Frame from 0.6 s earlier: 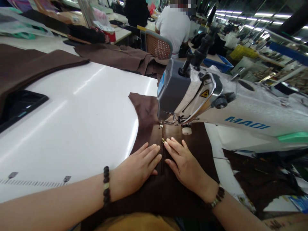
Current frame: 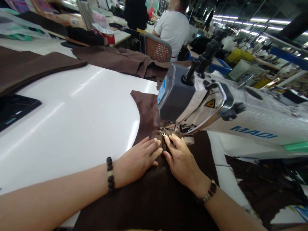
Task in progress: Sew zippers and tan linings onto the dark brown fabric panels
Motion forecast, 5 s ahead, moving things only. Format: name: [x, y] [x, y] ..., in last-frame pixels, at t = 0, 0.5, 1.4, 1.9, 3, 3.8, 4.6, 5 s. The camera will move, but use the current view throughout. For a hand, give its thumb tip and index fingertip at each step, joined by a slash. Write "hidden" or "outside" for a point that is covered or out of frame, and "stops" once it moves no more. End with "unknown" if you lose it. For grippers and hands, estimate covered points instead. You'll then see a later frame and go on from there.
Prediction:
dark brown fabric panel with zipper: [156, 172] [155, 169] [162, 160] [162, 154] [162, 143] [159, 136] [159, 137] [162, 137]
left hand: [158, 164]/[163, 151] [157, 159]/[162, 147] [156, 176]/[162, 161] [156, 166]/[162, 153] [160, 160]/[163, 144] [160, 152]/[164, 137] [160, 152]/[164, 137] [160, 150]/[160, 140]
right hand: [166, 151]/[164, 138] [167, 155]/[165, 138] [170, 165]/[162, 153] [170, 156]/[163, 145] [170, 150]/[163, 140] [169, 143]/[164, 134] stops

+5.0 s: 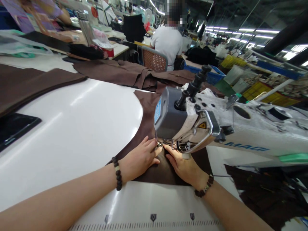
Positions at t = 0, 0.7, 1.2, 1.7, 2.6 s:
dark brown fabric panel with zipper: [161, 149] [168, 173] [174, 184] [178, 185] [177, 185]
left hand: [160, 162]/[159, 151] [157, 164]/[159, 155] [158, 162]/[157, 149] [162, 168]/[158, 149] [162, 168]/[158, 146]
right hand: [168, 154]/[162, 146] [175, 165]/[171, 155] [173, 176]/[176, 161] [167, 159]/[164, 146] [165, 158]/[163, 145]

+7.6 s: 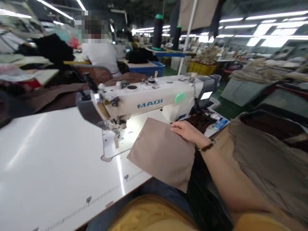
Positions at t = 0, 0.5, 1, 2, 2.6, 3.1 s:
tan lining piece: [163, 153] [142, 144] [142, 142] [142, 142] [147, 159] [140, 155]
right hand: [171, 128]/[173, 132] [144, 167]/[143, 164] [150, 160]/[145, 162] [146, 151]/[151, 155] [134, 157]/[129, 154] [125, 150]/[119, 141]

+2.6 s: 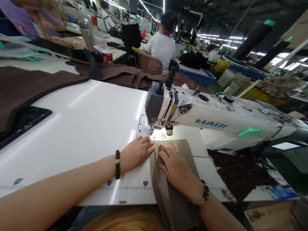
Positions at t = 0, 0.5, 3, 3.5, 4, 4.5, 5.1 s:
tan lining piece: [174, 176] [167, 165] hidden hidden [165, 162] [171, 162] [167, 165]
dark brown zipper: hidden hidden hidden [235, 165] [248, 159] [149, 162] [149, 163]
left hand: [152, 152]/[157, 147] [150, 143]/[149, 136] unknown
right hand: [162, 164]/[158, 158] [155, 149]/[152, 136] [249, 171]/[237, 163] [245, 172]/[235, 167] [259, 160]/[252, 154] [155, 174]/[148, 176] [153, 158]/[149, 160]

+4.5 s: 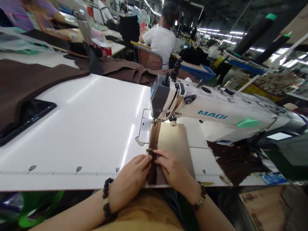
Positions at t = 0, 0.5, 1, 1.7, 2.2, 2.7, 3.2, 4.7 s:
tan lining piece: [173, 151] [170, 153] [172, 156] [174, 169] [174, 168] [172, 159] stops
dark brown zipper: [154, 151] [153, 152] [155, 156] [153, 168] [153, 167] [154, 159] [155, 157] [156, 157]
left hand: [148, 165]/[152, 166] [149, 168]/[151, 168] [152, 173]/[151, 174] unknown
right hand: [159, 161]/[152, 163] [157, 148]/[153, 149] [158, 139]/[155, 130] [159, 149]/[156, 138] [159, 149]/[156, 138] [159, 142]/[155, 131] [159, 140]/[155, 130] [155, 145]/[155, 131]

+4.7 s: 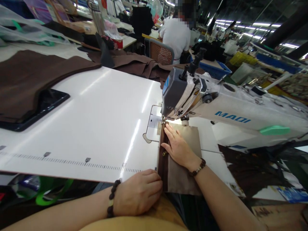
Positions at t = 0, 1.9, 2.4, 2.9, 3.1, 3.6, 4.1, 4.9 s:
tan lining piece: [181, 159] hidden hidden hidden [182, 149] [182, 160] [185, 162] [184, 162]
dark brown fabric panel with slit: [34, 74] outside outside [36, 132] [90, 137] [109, 137] [129, 122] [129, 119]
left hand: [163, 197]/[160, 197] [31, 94]/[22, 94] unknown

